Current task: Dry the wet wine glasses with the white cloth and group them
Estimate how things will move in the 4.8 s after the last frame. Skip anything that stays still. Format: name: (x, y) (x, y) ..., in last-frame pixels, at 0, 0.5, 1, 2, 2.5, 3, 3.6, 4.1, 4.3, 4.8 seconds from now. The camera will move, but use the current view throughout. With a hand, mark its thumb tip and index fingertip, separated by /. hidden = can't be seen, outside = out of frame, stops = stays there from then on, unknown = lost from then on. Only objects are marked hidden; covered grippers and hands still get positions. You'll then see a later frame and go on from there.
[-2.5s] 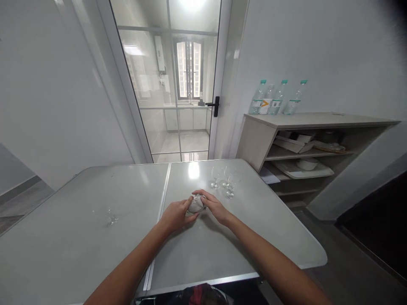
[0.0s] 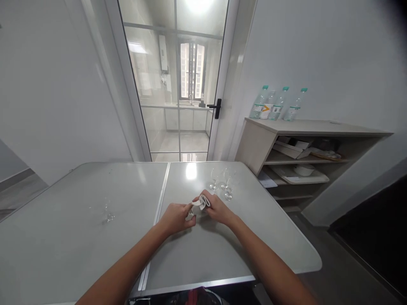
white cloth: (201, 203) (205, 197) (203, 207) (201, 201) (204, 209) (196, 198) (200, 220) (201, 221) (209, 211) (201, 211)
clear wine glass: (196, 212) (203, 218) (200, 210) (195, 206) (201, 202) (194, 204) (193, 196) (198, 206) stops
left hand: (192, 216)/(192, 211) (194, 222)/(199, 213) (191, 215)/(191, 212) (194, 208)/(192, 213) (196, 207)/(190, 206) (193, 206)/(188, 206) (192, 198)/(183, 200) (198, 210)/(192, 209) stops
right hand: (204, 205)/(199, 202) (202, 197)/(203, 195) (208, 201)/(199, 208) (195, 210)/(187, 201) (211, 187)/(198, 191) (194, 210)/(185, 199) (211, 188)/(199, 185) (201, 202)/(193, 193) (216, 187)/(213, 178) (201, 199)/(193, 201)

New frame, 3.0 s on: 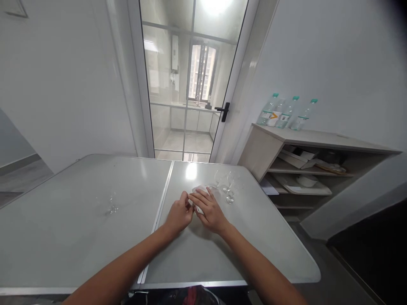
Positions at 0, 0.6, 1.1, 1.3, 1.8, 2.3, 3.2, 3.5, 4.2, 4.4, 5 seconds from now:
white cloth: (199, 198) (201, 220) (202, 221) (210, 212) (203, 211) (200, 216) (197, 227) (196, 231) (198, 229) (201, 237) (200, 232)
clear wine glass: (196, 203) (196, 196) (200, 206) (203, 204) (200, 205) (197, 197) (192, 196) (189, 201) (188, 200) stops
left hand: (195, 206)/(189, 205) (195, 198)/(185, 199) (199, 210)/(194, 208) (197, 208)/(192, 206) (196, 211)/(193, 209) (196, 198)/(187, 199) (192, 197)/(189, 189) (192, 195)/(189, 189) (191, 195)/(188, 189) (187, 193)/(188, 188) (188, 193)/(186, 188)
right hand: (196, 210)/(188, 198) (215, 190)/(202, 185) (203, 202)/(196, 192) (219, 189)/(217, 180) (204, 199)/(195, 201) (207, 194)/(194, 199) (191, 208)/(191, 207) (189, 210)/(190, 212) (190, 209)/(191, 210) (189, 211)/(193, 218) (188, 212)/(193, 216)

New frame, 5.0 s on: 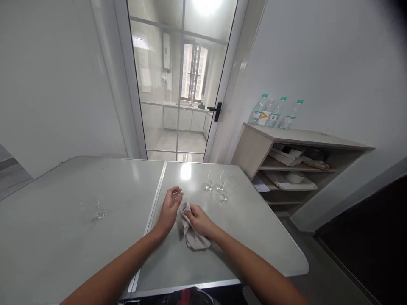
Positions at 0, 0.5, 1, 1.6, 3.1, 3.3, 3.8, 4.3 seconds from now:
white cloth: (194, 233) (194, 231) (192, 227) (203, 233) (193, 217) (189, 222) (192, 225) (196, 220)
clear wine glass: (179, 200) (179, 200) (177, 201) (181, 203) (187, 214) stops
left hand: (181, 194)/(180, 189) (182, 194)/(180, 189) (183, 194)/(179, 190) (186, 196)/(186, 194) (192, 217)/(195, 217) stops
right hand: (182, 213)/(187, 216) (183, 213)/(187, 218) (183, 213)/(186, 216) (186, 217)/(190, 224) (189, 205)/(192, 206) (186, 209)/(189, 212) (188, 209)/(192, 211) (190, 204)/(193, 208)

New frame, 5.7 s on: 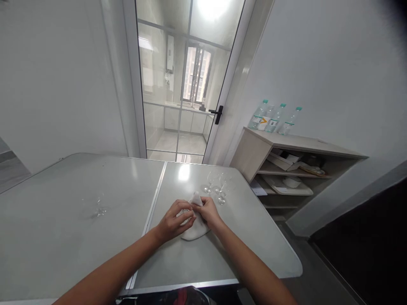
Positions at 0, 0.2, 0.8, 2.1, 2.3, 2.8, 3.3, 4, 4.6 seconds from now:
white cloth: (196, 223) (191, 226) (186, 224) (185, 233) (186, 234) (198, 224) (200, 219) (189, 217) (181, 220)
clear wine glass: (186, 216) (185, 216) (177, 205) (178, 200) (182, 196) (210, 189) (210, 190) (214, 191) (214, 191)
left hand: (191, 217)/(194, 217) (191, 217)/(194, 217) (183, 201)/(182, 200) (189, 202)/(182, 188) (183, 197)/(176, 184) (183, 198)/(181, 190) (186, 200)/(185, 198) (190, 202)/(187, 202) (184, 198)/(181, 203)
right hand: (190, 206)/(193, 207) (188, 207)/(189, 210) (184, 210)/(184, 214) (181, 232)/(177, 213) (182, 229)/(181, 209) (197, 215)/(205, 203) (206, 208)/(205, 205) (198, 199)/(194, 191) (189, 215)/(186, 203)

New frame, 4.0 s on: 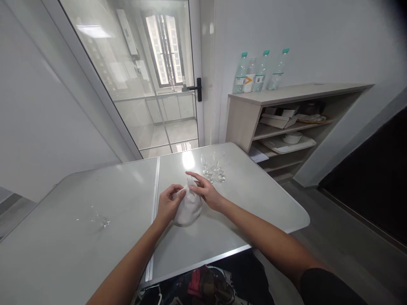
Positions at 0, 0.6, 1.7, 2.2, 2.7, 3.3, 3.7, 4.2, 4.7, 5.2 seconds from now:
white cloth: (188, 206) (180, 211) (186, 198) (181, 206) (182, 203) (180, 194) (183, 198) (185, 196) (182, 201) (182, 206)
clear wine glass: (97, 220) (97, 220) (97, 220) (97, 220) (97, 217) (172, 198) (179, 200) (180, 199) (176, 209) (176, 212)
left hand: (185, 191)/(184, 192) (178, 189)/(178, 195) (140, 183)/(138, 182) (89, 215)/(44, 215) (104, 207)/(87, 204) (176, 201)/(175, 189) (183, 207)/(182, 193) (183, 205)/(180, 194) (181, 201)/(184, 211) (178, 198)/(176, 215)
right hand: (191, 186)/(187, 180) (186, 205)/(182, 194) (194, 185)/(201, 186) (186, 191)/(187, 196) (189, 187)/(190, 191) (184, 202)/(179, 190) (186, 198)/(180, 182) (190, 187)/(183, 179) (187, 195)/(177, 189) (185, 199)/(175, 192)

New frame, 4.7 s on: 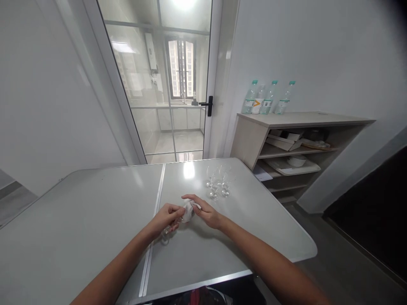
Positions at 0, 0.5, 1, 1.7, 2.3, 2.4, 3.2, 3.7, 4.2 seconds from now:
white cloth: (188, 211) (187, 215) (194, 211) (192, 210) (192, 211) (191, 211) (194, 207) stops
clear wine glass: (179, 219) (178, 222) (186, 210) (185, 210) (180, 222) (181, 221) (187, 210) (186, 212) (187, 209)
left hand: (186, 210)/(186, 222) (183, 208)/(178, 225) (188, 219)/(185, 205) (188, 218)/(185, 205) (184, 213)/(182, 226) (185, 215)/(186, 223) (187, 217)/(189, 203) (184, 211)/(188, 216) (181, 218)/(185, 203)
right hand: (194, 205)/(183, 198) (191, 208)/(180, 200) (192, 196)/(187, 196) (192, 198)/(186, 196) (193, 219)/(182, 215) (193, 218)/(184, 213) (197, 197)/(189, 191) (196, 208)/(189, 200) (197, 198)/(190, 195)

